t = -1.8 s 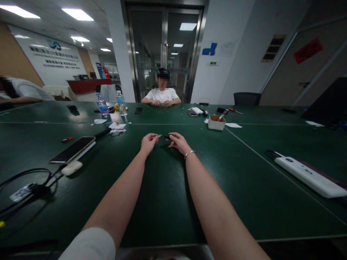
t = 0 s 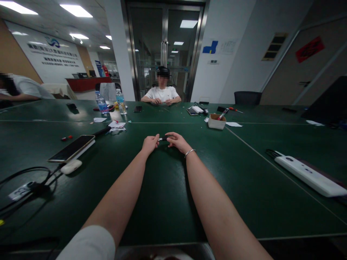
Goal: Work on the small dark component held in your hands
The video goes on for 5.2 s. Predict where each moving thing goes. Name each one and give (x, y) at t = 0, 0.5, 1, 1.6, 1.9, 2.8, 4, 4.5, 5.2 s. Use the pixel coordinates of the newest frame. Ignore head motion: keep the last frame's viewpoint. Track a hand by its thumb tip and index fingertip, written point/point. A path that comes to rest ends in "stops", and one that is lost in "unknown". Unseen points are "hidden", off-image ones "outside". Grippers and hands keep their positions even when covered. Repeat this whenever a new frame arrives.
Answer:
left hand: (159, 134)/(158, 144) (159, 134)/(158, 144) (160, 135)/(159, 142) (162, 136)/(161, 135) stops

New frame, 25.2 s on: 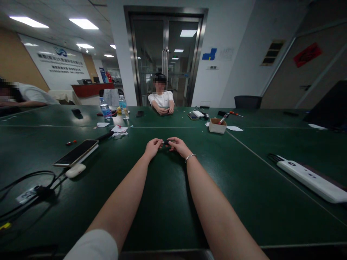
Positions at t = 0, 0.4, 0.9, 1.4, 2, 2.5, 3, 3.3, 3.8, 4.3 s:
right hand: (168, 143)/(168, 140) (168, 142)/(168, 140) (168, 143)/(168, 140) (168, 143)/(168, 140) (167, 143)/(167, 140) (169, 139)/(169, 143) (167, 144)/(169, 133) (167, 144)/(169, 134) (167, 144)/(167, 136) (167, 145)/(166, 140)

